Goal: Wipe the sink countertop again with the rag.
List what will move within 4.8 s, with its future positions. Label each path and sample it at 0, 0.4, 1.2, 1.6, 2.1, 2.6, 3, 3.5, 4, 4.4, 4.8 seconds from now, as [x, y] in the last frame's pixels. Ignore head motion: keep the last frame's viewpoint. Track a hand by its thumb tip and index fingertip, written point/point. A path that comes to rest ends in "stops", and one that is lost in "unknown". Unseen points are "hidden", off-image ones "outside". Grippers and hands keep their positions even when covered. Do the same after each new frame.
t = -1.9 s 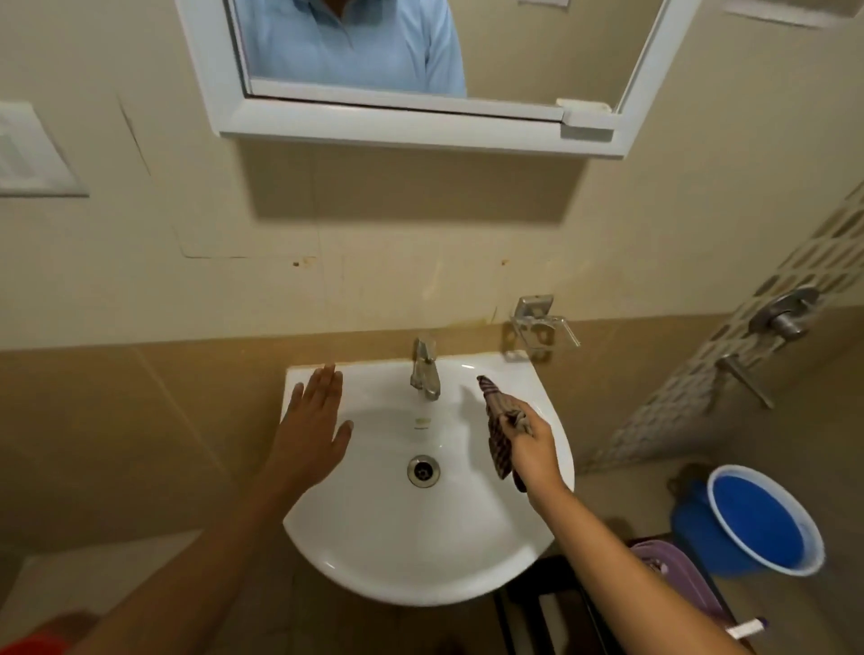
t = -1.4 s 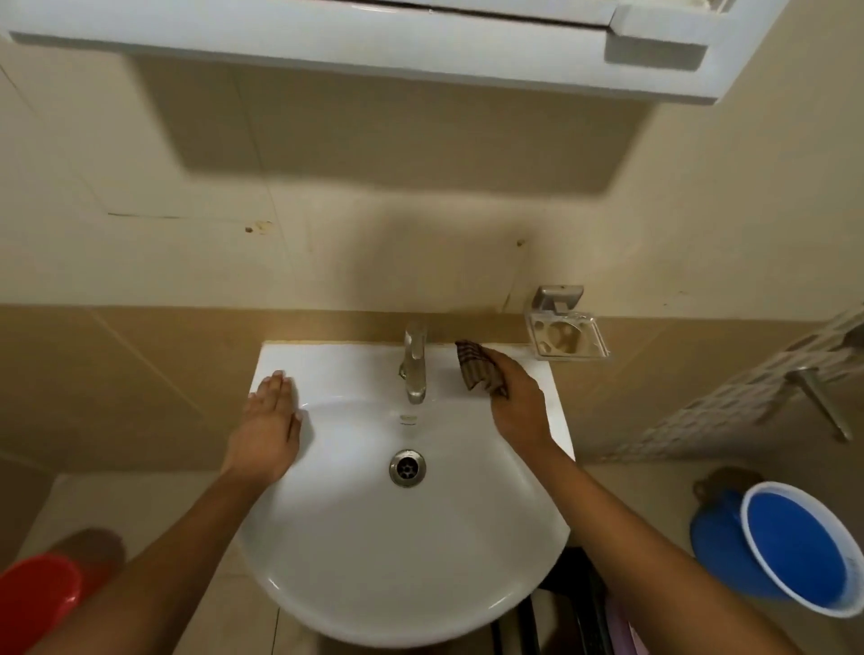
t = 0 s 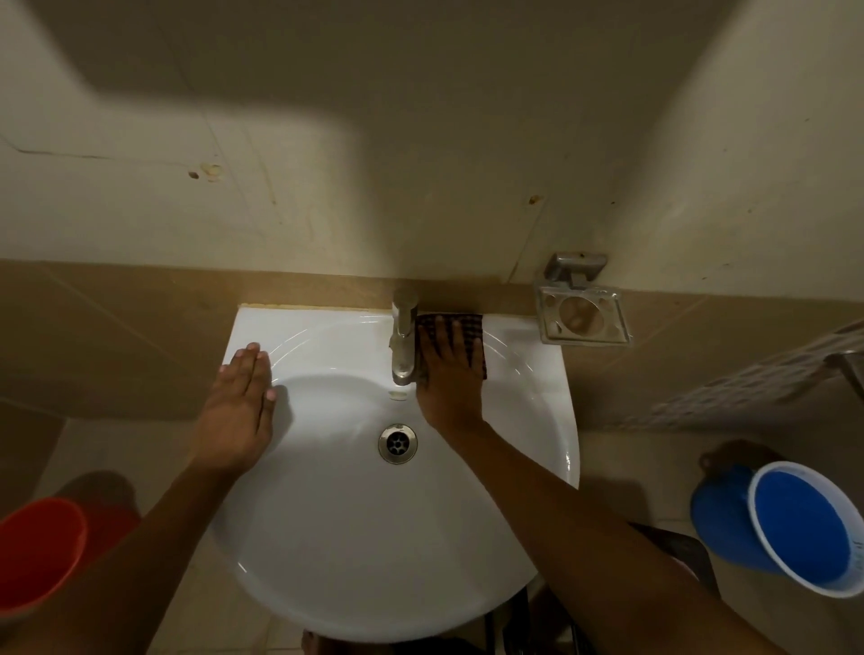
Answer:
dark checkered rag: [451, 342] [450, 364] [353, 339] [278, 351] [260, 342] [207, 486] [294, 631] [283, 580] [385, 610] [513, 543] [544, 425]
left hand: [270, 389]/[262, 357] [268, 389]/[261, 360] [238, 395]/[255, 358] [237, 382]/[244, 351] [206, 401]/[215, 411] [165, 434]/[183, 416] [202, 500]/[205, 470] [206, 538]/[204, 521] [216, 557]/[221, 514] [216, 539]/[227, 486] [228, 497]/[227, 443]
right hand: [423, 380]/[423, 332] [423, 405]/[425, 351] [341, 368]/[353, 311] [250, 378]/[263, 331] [235, 375]/[238, 327] [178, 533]/[187, 471] outside/[272, 623] [257, 616]/[259, 552] [363, 647]/[380, 596] [493, 554]/[500, 521] [542, 473]/[542, 402]

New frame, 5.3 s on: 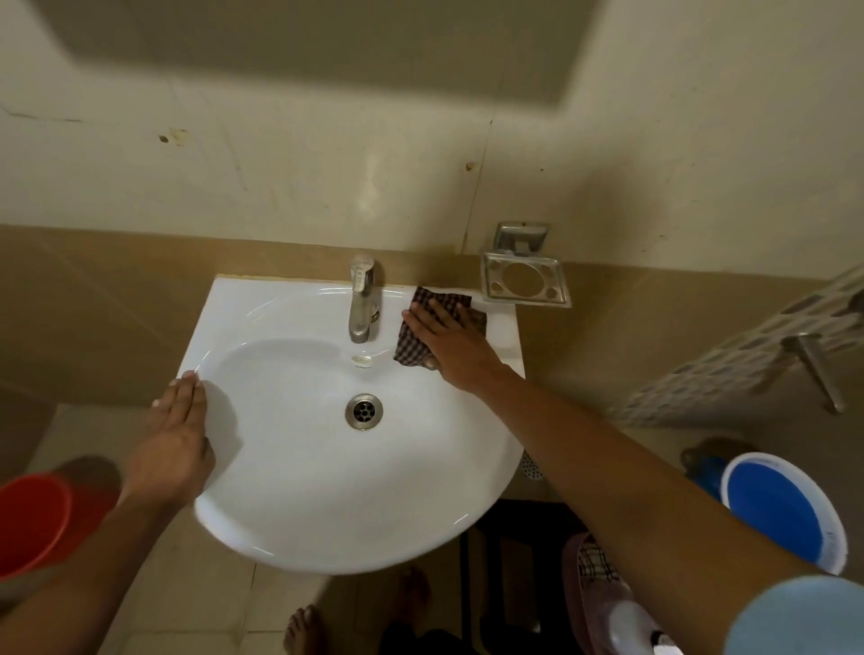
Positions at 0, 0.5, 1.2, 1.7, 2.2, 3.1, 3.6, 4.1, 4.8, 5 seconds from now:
dark checkered rag: [436, 325] [489, 369] [443, 419] [373, 482] [283, 411] [384, 413] [427, 354] [311, 366] [376, 469] [322, 507]
left hand: [200, 434]/[193, 387] [202, 419]/[202, 366] [212, 407]/[209, 360] [204, 413]/[208, 362] [200, 407]/[208, 359] [198, 406]/[208, 357] [198, 405]/[207, 358] [201, 404]/[207, 359] [197, 414]/[205, 363] [196, 421]/[201, 367]
right hand: [428, 359]/[408, 313] [493, 402]/[475, 356] [414, 460]/[421, 411] [346, 506]/[356, 466] [244, 411]/[296, 385] [364, 437]/[380, 405] [428, 345]/[442, 353] [295, 364]/[338, 372] [371, 487]/[376, 457] [322, 517]/[336, 516]

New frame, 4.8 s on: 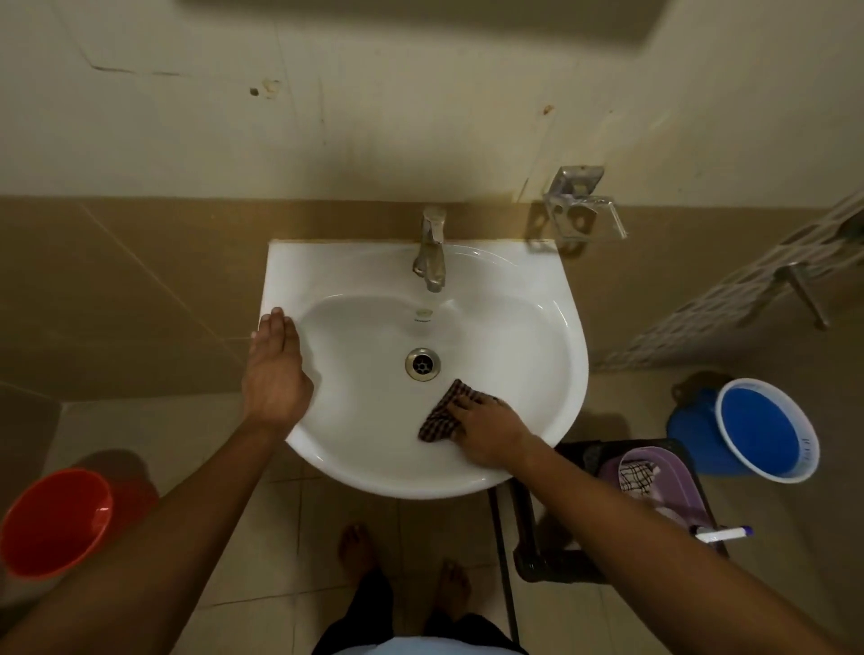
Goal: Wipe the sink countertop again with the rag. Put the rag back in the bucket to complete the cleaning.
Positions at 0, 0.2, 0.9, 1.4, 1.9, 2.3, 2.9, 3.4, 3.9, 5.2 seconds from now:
dark checkered rag: [451, 411] [418, 445] [444, 424] [439, 416] [429, 389] [496, 411] [702, 447] [736, 521] [684, 505] [650, 468]
left hand: [282, 374]/[281, 325] [283, 380]/[279, 328] [426, 396]/[424, 398] [410, 388]/[415, 375] [389, 392]/[406, 368] [430, 360]/[468, 386] [679, 455]/[675, 413] [734, 517]/[729, 506] [675, 492]/[674, 487] [614, 455]/[623, 461]
right hand: [452, 426]/[447, 401] [424, 451]/[428, 453] [464, 366]/[413, 394] [445, 414]/[429, 386] [452, 398]/[453, 365] [529, 412]/[524, 411] [773, 460]/[716, 438] [765, 517]/[750, 497] [692, 512]/[692, 501] [640, 482]/[673, 476]

